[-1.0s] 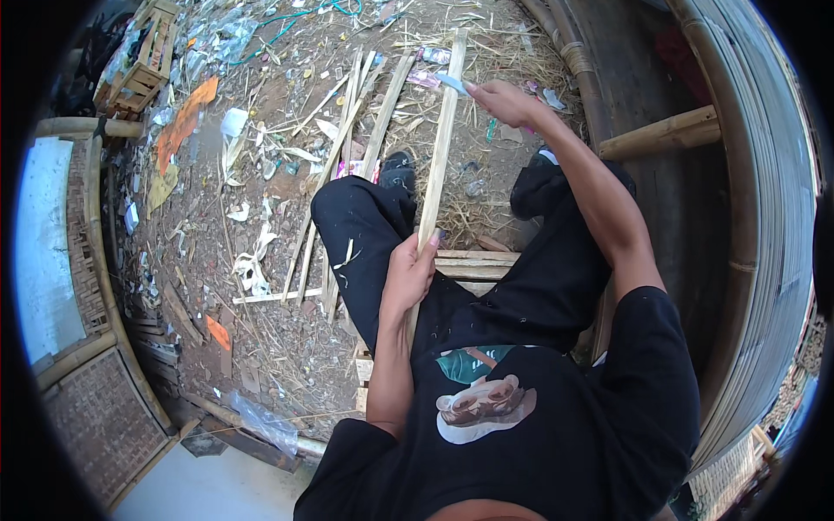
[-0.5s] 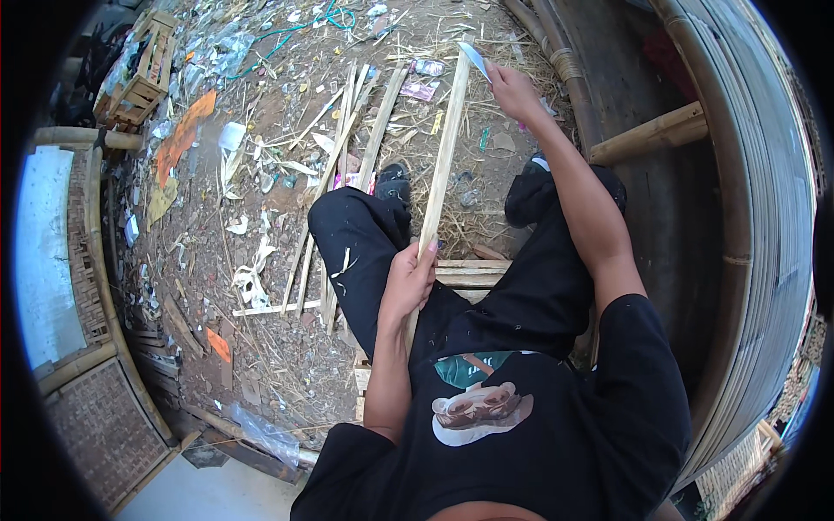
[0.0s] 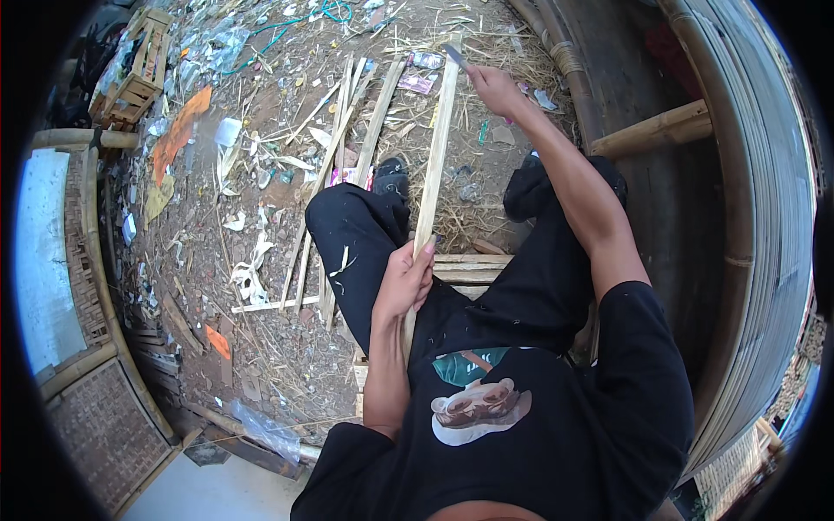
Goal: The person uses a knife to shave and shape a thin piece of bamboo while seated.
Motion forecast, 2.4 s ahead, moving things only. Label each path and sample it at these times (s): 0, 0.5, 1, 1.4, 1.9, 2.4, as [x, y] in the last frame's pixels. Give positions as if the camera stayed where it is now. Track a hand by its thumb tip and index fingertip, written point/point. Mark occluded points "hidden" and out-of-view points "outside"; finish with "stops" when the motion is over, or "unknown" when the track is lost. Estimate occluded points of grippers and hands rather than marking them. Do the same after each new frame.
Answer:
knife with pink handle: [468, 69] [473, 62] [476, 78] [485, 85] [499, 96] [493, 74]
right hand: [470, 61]/[476, 79] [476, 55]/[476, 66] [476, 75]/[482, 89] [478, 90]/[492, 113] [486, 105]/[487, 105] [488, 86]/[497, 84]

